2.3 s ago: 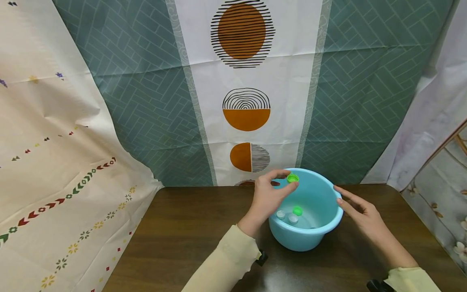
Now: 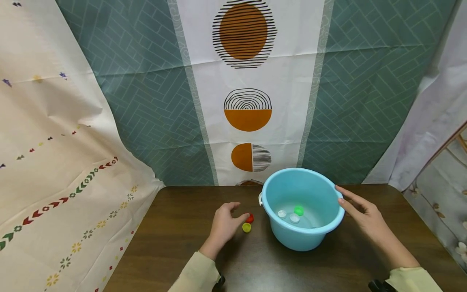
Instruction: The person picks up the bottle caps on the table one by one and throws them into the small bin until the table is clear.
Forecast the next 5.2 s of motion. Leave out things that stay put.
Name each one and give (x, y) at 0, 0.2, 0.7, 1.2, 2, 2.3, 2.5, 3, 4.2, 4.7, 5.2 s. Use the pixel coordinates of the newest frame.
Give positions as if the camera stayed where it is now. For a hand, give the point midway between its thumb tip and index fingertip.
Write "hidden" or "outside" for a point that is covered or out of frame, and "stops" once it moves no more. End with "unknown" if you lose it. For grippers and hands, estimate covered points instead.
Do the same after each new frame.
yellow bottle cap: (247, 227) (247, 227) (247, 227) (247, 227) (246, 225) (243, 224) (241, 218) (234, 205) (223, 186) (226, 184) (230, 182)
left hand: (242, 209) (244, 215) (245, 225) (246, 228) (244, 229) (241, 226) (240, 221) (233, 206) (223, 187) (226, 185) (229, 184)

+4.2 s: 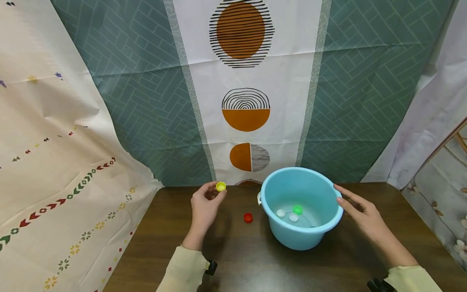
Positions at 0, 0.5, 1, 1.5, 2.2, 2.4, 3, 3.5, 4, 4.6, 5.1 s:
yellow bottle cap: (221, 187) (224, 185) (228, 183) (236, 179) (260, 177) (267, 179) (285, 179) (293, 180) (296, 201) hidden hidden
left hand: (221, 187) (224, 186) (228, 184) (236, 181) (260, 179) (267, 180) (285, 180) (294, 181) (297, 182) (291, 178) (270, 175)

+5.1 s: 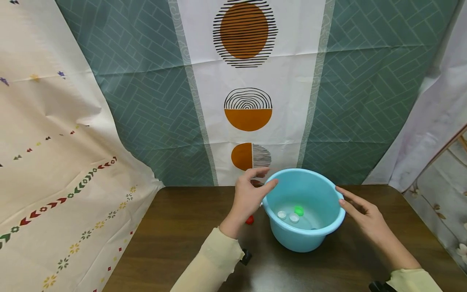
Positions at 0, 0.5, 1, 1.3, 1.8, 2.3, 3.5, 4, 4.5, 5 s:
red bottle cap: (250, 220) (250, 220) (250, 220) (250, 220) (250, 220) (250, 220) (248, 216) (246, 218) (244, 214) (237, 201)
left hand: (272, 175) (251, 178) (242, 185) (241, 189) (241, 196) (244, 203) (248, 218) (246, 220) (244, 216) (237, 201)

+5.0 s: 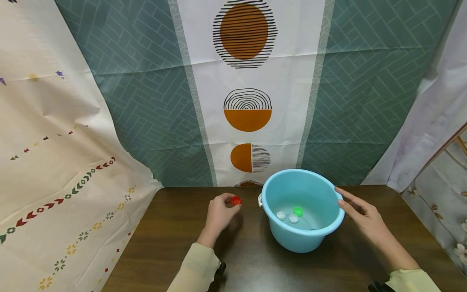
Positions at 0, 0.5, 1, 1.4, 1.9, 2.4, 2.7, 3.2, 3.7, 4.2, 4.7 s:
red bottle cap: (236, 201) (236, 194) (234, 188) (234, 186) (238, 182) (247, 180) (256, 180) (268, 180) (282, 181) (291, 183) (303, 223)
left hand: (236, 202) (236, 195) (234, 189) (235, 187) (239, 182) (249, 180) (257, 181) (269, 181) (282, 181) (291, 183) (292, 181)

